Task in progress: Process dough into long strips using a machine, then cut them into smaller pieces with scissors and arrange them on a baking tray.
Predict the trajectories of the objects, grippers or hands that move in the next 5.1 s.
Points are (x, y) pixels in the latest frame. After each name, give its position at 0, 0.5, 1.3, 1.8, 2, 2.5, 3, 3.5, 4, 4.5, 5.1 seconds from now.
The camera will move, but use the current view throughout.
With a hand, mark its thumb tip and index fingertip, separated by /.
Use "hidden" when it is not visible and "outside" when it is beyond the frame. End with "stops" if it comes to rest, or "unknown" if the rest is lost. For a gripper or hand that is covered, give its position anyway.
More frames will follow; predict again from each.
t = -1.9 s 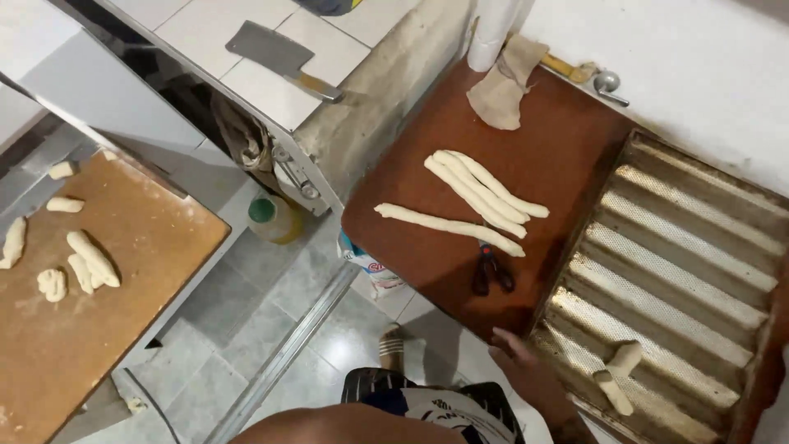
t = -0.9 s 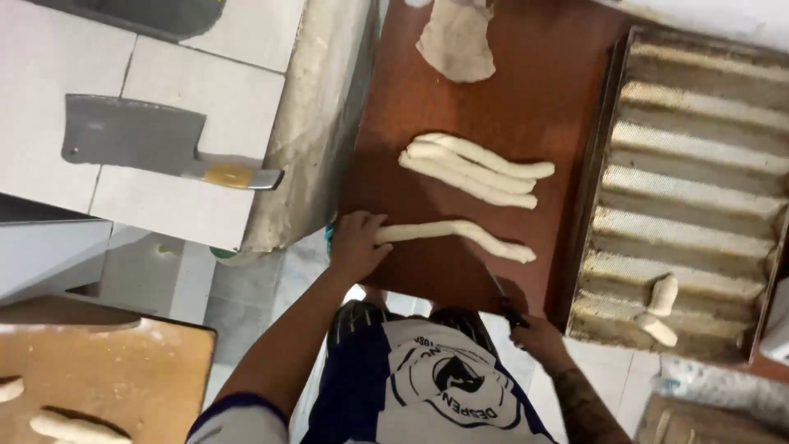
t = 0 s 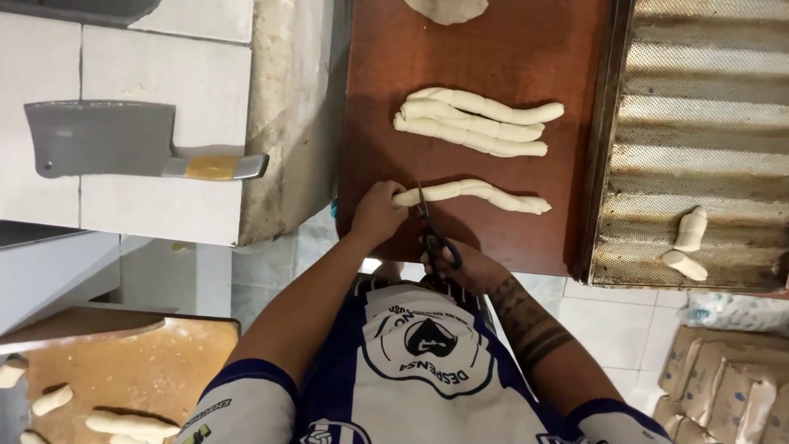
blue-handled scissors: (430, 231) (478, 250) (508, 257) (509, 229) (546, 230) (523, 214) (531, 206) (562, 215) (604, 177) (531, 208) (463, 247)
long dough strip: (466, 187) (467, 192) (480, 200) (496, 205) hidden hidden hidden hidden hidden hidden hidden
long dough strip: (488, 109) (488, 109) (488, 109) (488, 109) (488, 109) (488, 109) (488, 109) (500, 113) (609, 111) (478, 189) (478, 186)
left hand: (404, 210)/(404, 194) (427, 208)/(427, 181) (466, 204)/(476, 183) (468, 216)/(478, 204) (467, 234)/(469, 214) (419, 133)/(407, 113) (449, 132)/(435, 126) (444, 120)/(433, 101) (606, 136)/(598, 113) (426, 229)/(417, 205) (413, 212)/(416, 208)
right hand: (440, 249)/(424, 244) (469, 272)/(467, 263) (490, 278)/(486, 268) (496, 246)/(494, 249) (526, 239)/(517, 235) (497, 238)/(501, 226) (502, 230)/(506, 218) (528, 237)/(530, 223) (562, 205)/(564, 174) (510, 246)/(509, 215) (464, 268)/(449, 253)

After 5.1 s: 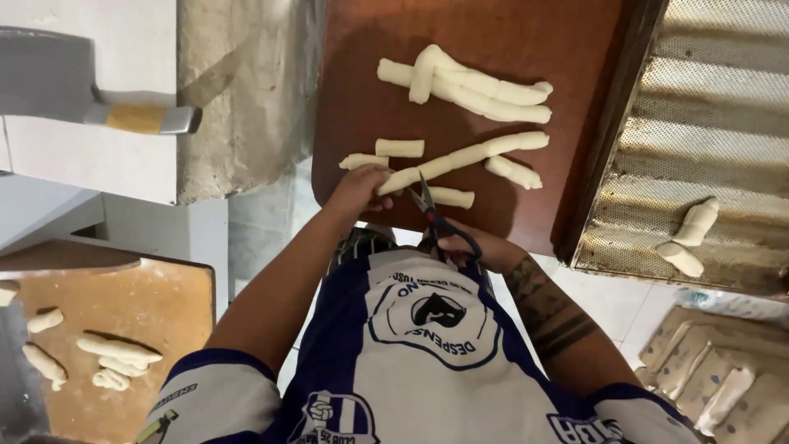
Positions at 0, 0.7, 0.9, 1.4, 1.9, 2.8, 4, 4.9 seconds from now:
blue-handled scissors: (435, 222) (464, 208) (492, 218) (481, 202) (484, 188) (505, 197) (511, 184) (558, 251)
long dough strip: (462, 157) (480, 153) (480, 153) (490, 151) (494, 150) (510, 146) hidden hidden
left hand: (389, 179)/(395, 173) (379, 187)/(387, 177) (407, 183)/(408, 169) (444, 176)/(445, 160) (444, 176)/(448, 160) (476, 156)/(480, 138) (108, 350)/(102, 348) (429, 79)/(424, 63)
right hand: (434, 244)/(426, 224) (454, 236)/(457, 225) (477, 243)/(482, 238) (470, 222)/(469, 227) (480, 204)/(473, 204) (503, 214)/(487, 205) (491, 211)/(499, 191) (528, 255)/(543, 242)

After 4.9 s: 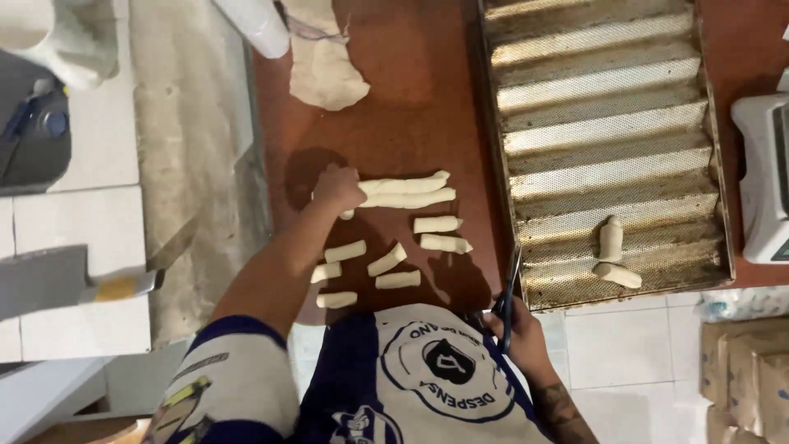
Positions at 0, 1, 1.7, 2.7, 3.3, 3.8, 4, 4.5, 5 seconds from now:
blue-handled scissors: (508, 302) (542, 247) (478, 305) (382, 337) (420, 343) (421, 333) (427, 332) (466, 340) (461, 313)
long dough strip: (394, 186) (467, 226) (427, 286) (419, 290) (426, 285) (430, 283) (430, 283) (448, 276) (452, 277)
left hand: (360, 196)/(354, 185) (447, 235)/(462, 212) (389, 326)/(393, 293) (358, 302)/(366, 306) (354, 291)/(352, 268) (381, 310)/(390, 305) (378, 299)/(386, 287) (423, 297)/(425, 274) (427, 295)/(429, 283)
right hand: (482, 313)/(494, 298) (516, 265)/(515, 249) (448, 321)/(469, 296) (369, 357)/(375, 333) (404, 368)/(410, 356) (405, 354)/(412, 351) (420, 356)/(428, 352) (455, 357)/(455, 347) (452, 325)/(453, 330)

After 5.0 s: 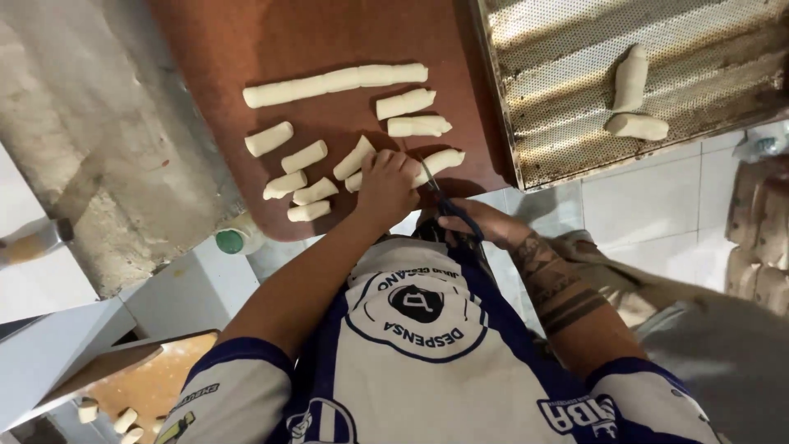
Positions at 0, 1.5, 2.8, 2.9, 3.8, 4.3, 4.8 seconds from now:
blue-handled scissors: (446, 203) (303, 129) (365, 110) (382, 124) (372, 103) (411, 85) (362, 133)
long dough strip: (335, 81) (329, 75) (360, 60) (360, 60) hidden hidden hidden
short dough piece: hidden hidden hidden hidden (303, 104) (265, 302) hidden
left hand: (410, 189)/(409, 175) (286, 118)/(286, 98) (305, 93)/(294, 51) (330, 92)/(319, 50) (307, 118)/(301, 98) (257, 295)/(267, 296) (245, 301)/(239, 292)
right hand: (436, 219)/(441, 222) (297, 137)/(309, 158) (359, 138)/(366, 144) (371, 144)/(374, 157) (369, 125)/(382, 140) (405, 106)/(411, 103) (367, 153)/(359, 128)

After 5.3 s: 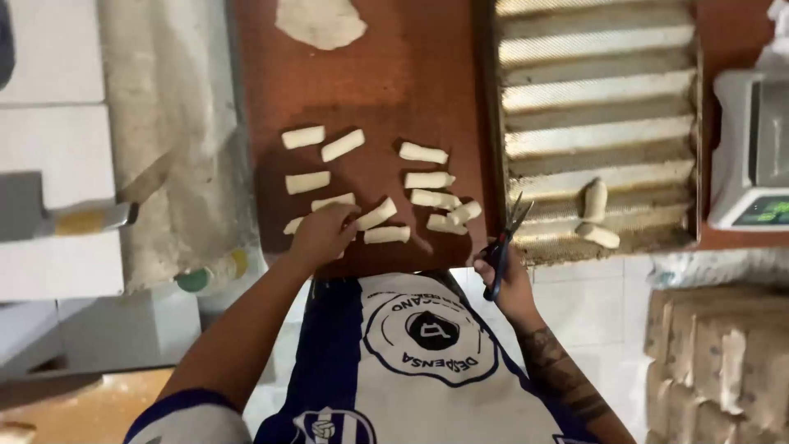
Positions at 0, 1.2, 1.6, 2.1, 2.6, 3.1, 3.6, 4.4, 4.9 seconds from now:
blue-handled scissors: (505, 243) (437, 102) (440, 110) (446, 122) stops
short dough piece: (595, 200) (595, 200) (595, 200) (589, 195) (523, 240) (530, 246) stops
short dough piece: (598, 234) (598, 234) (598, 234) (598, 234) (598, 234) (591, 235) (578, 237) stops
short dough piece: (376, 215) (327, 258) (327, 278) (324, 311) (366, 301) (370, 298) (397, 288) (561, 255) (610, 231)
left hand: (359, 221)/(363, 209) (318, 261)/(310, 240) (320, 287)/(331, 270) (318, 311)/(323, 303) (363, 302)/(362, 288) (367, 303)/(364, 287) (395, 294)/(391, 276) (543, 259)/(529, 244) (472, 276)/(461, 268)
right hand: (475, 260)/(489, 244) (457, 135)/(463, 125) (447, 140)/(453, 125) (576, 208)/(589, 210) (526, 251)/(529, 245) (588, 245)/(598, 233) (577, 248)/(583, 233) (552, 264)/(561, 247) (595, 245)/(625, 223)

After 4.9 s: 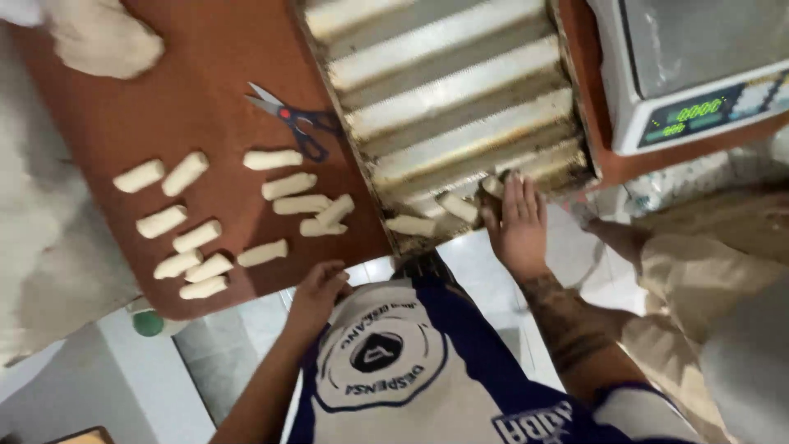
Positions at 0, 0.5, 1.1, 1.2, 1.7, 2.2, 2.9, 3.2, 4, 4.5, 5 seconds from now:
short dough piece: (263, 253) (273, 246) (294, 258) (312, 251) (315, 246) (343, 240) (358, 251) (323, 259) (389, 207) (450, 155) (452, 149)
short dough piece: (335, 210) (335, 210) (311, 240) (316, 242) (334, 242) (361, 236) (390, 238) (397, 177) (404, 176) stops
short dough piece: (322, 227) (322, 227) (328, 249) (331, 255) (537, 186) (543, 169) (551, 175) stops
left hand: (345, 273)/(344, 264) (279, 263)/(264, 243) (302, 263)/(305, 246) (318, 259)/(320, 239) (329, 258)/(329, 236) (357, 250)/(362, 229) (366, 261)/(374, 236) (335, 266)/(340, 247) (348, 252)/(345, 233) (313, 266)/(321, 257) (294, 277)/(294, 268)
right hand: (487, 205)/(506, 175) (420, 211)/(420, 186) (316, 259)/(332, 244) (319, 265)/(337, 250) (540, 199)/(542, 177) (542, 182)/(555, 163) (384, 248)/(388, 225) (401, 193)/(406, 169) (396, 226)/(396, 207) (458, 168)/(469, 152) (452, 165)/(459, 144)

